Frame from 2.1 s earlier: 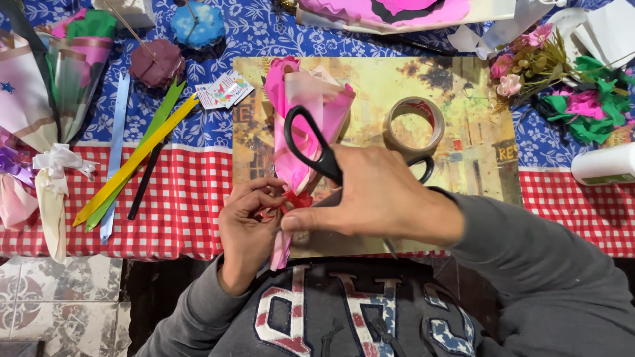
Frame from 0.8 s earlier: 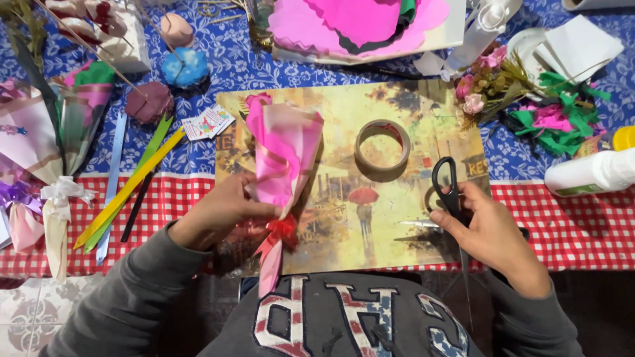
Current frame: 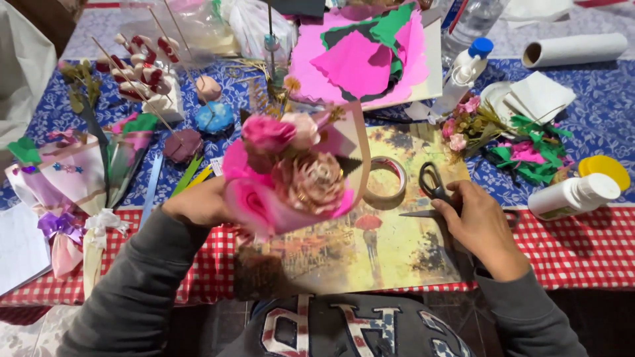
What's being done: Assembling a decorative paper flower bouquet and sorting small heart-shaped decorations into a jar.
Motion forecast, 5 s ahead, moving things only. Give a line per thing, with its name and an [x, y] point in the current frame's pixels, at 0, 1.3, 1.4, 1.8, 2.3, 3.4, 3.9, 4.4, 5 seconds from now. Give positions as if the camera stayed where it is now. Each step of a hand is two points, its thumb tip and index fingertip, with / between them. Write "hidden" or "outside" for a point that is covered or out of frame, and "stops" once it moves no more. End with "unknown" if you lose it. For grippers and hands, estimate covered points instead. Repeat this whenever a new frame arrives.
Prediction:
pink wrapped flower bouquet: [288, 178] [299, 150] [298, 151] [294, 158] stops
black-handled scissors: [446, 208] [421, 191] stops
roll of clear tape: [383, 180] [383, 180] [383, 180] [383, 180] [383, 180] [351, 154] [348, 147] stops
white plastic bottle: [573, 196] [573, 196] [573, 196] [573, 196] [573, 196] [573, 196] [573, 196] [570, 195] [354, 233]
left hand: [255, 225]/[274, 204] [278, 190]/[290, 180] [281, 191]/[289, 184] [272, 195]/[261, 194] [306, 272]/[313, 245] [304, 275]/[301, 259] [304, 273]/[303, 256] [319, 273]/[324, 250] [372, 276]/[355, 223]
right hand: [436, 202]/[451, 189] [364, 53]/[341, 87] [361, 54]/[336, 94] [354, 69]/[342, 90] [458, 196]/[458, 184] [371, 184]/[365, 178] [470, 172]/[477, 144] [548, 195]/[603, 188] [361, 249]/[352, 196]

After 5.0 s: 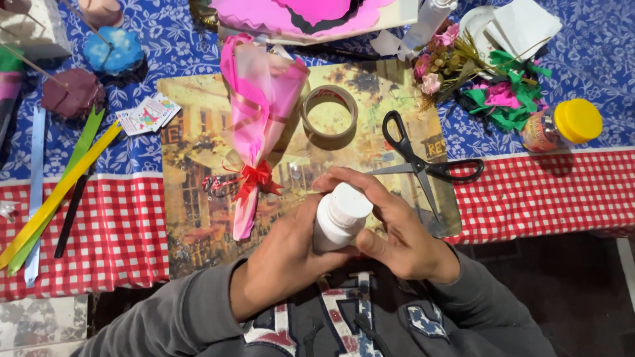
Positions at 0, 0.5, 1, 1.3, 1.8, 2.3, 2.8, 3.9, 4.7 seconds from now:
pink wrapped flower bouquet: [258, 119] [258, 119] [258, 119] [258, 119] [258, 119] [258, 119] [261, 118] [219, 130] [209, 127]
white plastic bottle: [340, 217] [462, 140] [505, 130] stops
clear plastic jar: [549, 131] [549, 131] [549, 131] [563, 126] [373, 257] [359, 253] [378, 241] [375, 238] [359, 235]
yellow jar lid: [577, 120] [577, 120] [577, 120] [583, 119] [349, 253] [345, 240] [368, 227] [364, 224] [347, 222]
left hand: [353, 253]/[333, 197] [354, 259]/[330, 180] [330, 254]/[325, 224] [332, 257]/[331, 235] [350, 302]/[381, 250] [284, 204]/[239, 168] [237, 189]/[232, 178] [154, 206]/[160, 185] [224, 222]/[215, 196]
right hand: [348, 234]/[334, 172] [460, 142]/[490, 116] [604, 127]/[619, 131] [546, 128]/[592, 111] [373, 290]/[351, 221] [344, 294]/[336, 223] [363, 275]/[361, 208] [359, 270]/[357, 206] [345, 268]/[349, 196]

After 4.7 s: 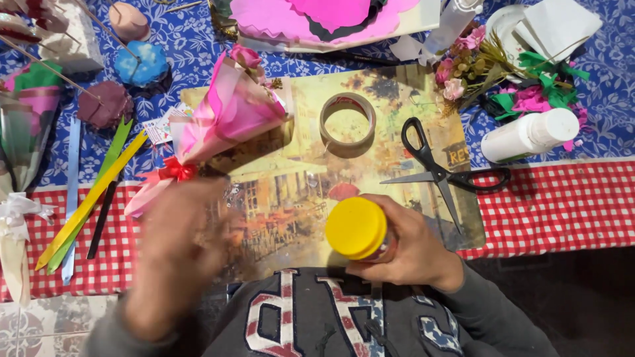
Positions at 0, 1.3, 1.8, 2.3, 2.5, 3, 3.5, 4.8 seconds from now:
clear plastic jar: [368, 239] [390, 210] [406, 205] [381, 207] [387, 206] [410, 200] [416, 197] [436, 189]
yellow jar lid: [355, 227] [339, 225] [350, 215] hidden hidden hidden hidden [328, 233]
bunch of colorful heart confetti: hidden [388, 207] [405, 201] [375, 204] [376, 205] [364, 203] [353, 204] [377, 189]
left hand: [234, 224]/[225, 199] [357, 237]/[346, 201] [356, 225]/[360, 188] [341, 167]/[379, 180] [345, 173]/[373, 181] [350, 177]/[379, 184] [337, 177]/[372, 186] [347, 235]/[354, 208]
right hand: [354, 272]/[359, 198] [365, 235]/[396, 175] [382, 225]/[413, 170] [384, 236]/[363, 184] [383, 234]/[366, 181] [393, 230]/[385, 174] [397, 228]/[416, 164] [425, 215]/[422, 162]

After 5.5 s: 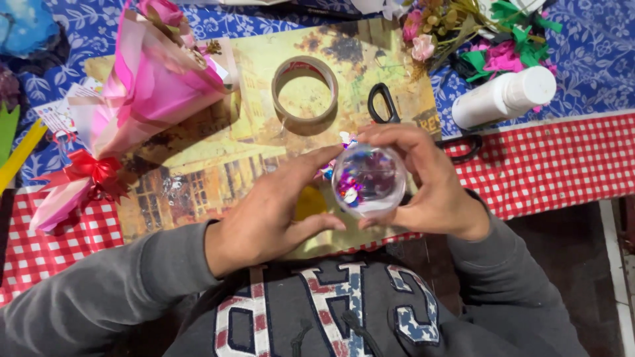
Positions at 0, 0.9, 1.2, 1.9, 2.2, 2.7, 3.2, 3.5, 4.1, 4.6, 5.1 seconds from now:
clear plastic jar: [369, 179] [301, 184] [305, 184] [301, 183] [299, 185] [291, 176] [290, 174] [289, 174] [290, 173] [285, 176] [275, 177]
small pink heart: hidden hidden hidden hidden hidden hidden hidden hidden [375, 165] [362, 76] [348, 78]
left hand: [340, 229]/[338, 147] [283, 206]/[293, 152] [295, 210]/[299, 159] [295, 207]/[295, 159] [295, 205]/[289, 155] [289, 197]/[279, 146] [288, 196]/[280, 146] [288, 197]/[278, 146] [287, 196]/[278, 145] [281, 200]/[276, 146] [268, 199]/[264, 145]
right hand: [363, 223]/[374, 138] [355, 209]/[357, 181] [310, 246]/[293, 225] [336, 246]/[338, 230] [413, 166]/[412, 160] [380, 185]/[376, 167] [362, 188]/[354, 164] [379, 175]/[370, 160] [382, 165]/[381, 156] [366, 75]/[369, 74] [361, 138]/[365, 128]

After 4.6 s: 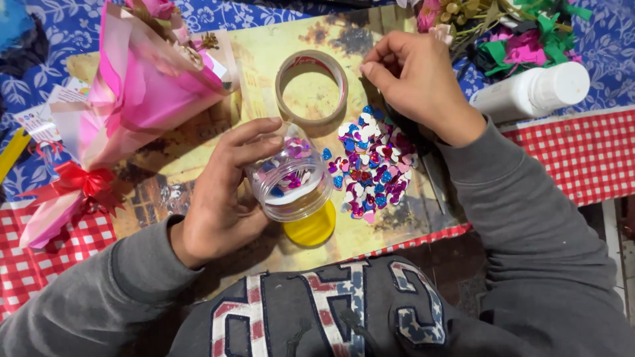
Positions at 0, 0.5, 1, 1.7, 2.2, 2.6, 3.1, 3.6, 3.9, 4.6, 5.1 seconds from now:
small pink heart: [363, 67] [346, 70] stops
left hand: [282, 197]/[276, 142] [268, 197]/[263, 142] [273, 198]/[263, 149] [274, 196]/[266, 146] [275, 198]/[267, 147] [274, 198]/[266, 147] [273, 199]/[267, 147] [277, 199]/[267, 147] [277, 199]/[267, 148] [274, 202]/[271, 149] [270, 200]/[262, 149]
right hand: [367, 66]/[371, 65] [363, 132]/[367, 122] [376, 143]/[365, 135] [367, 145]/[365, 131] [365, 148]/[365, 133] [367, 150]/[369, 137] [370, 137]/[355, 128] [378, 135]/[355, 132] [370, 128]/[348, 113] [368, 54]/[374, 55] [387, 161]/[373, 155]

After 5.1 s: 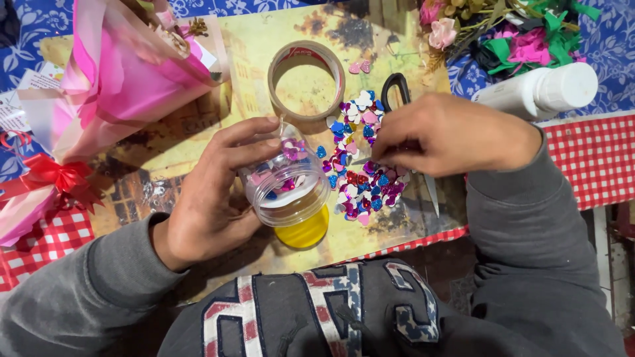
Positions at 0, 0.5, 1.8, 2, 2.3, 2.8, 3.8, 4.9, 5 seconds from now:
left hand: [274, 198]/[269, 146] [275, 197]/[270, 144] [275, 197]/[273, 144] [275, 197]/[273, 145] [276, 197]/[272, 145] [275, 198]/[275, 144] [277, 198]/[280, 144] stops
right hand: [394, 163]/[380, 157] [379, 168]/[376, 155] [386, 139]/[372, 132] [378, 160]/[382, 149] [382, 160]/[368, 152] [385, 143]/[368, 139] [422, 38]/[414, 33] [430, 130]/[433, 122] [437, 159]/[440, 136]

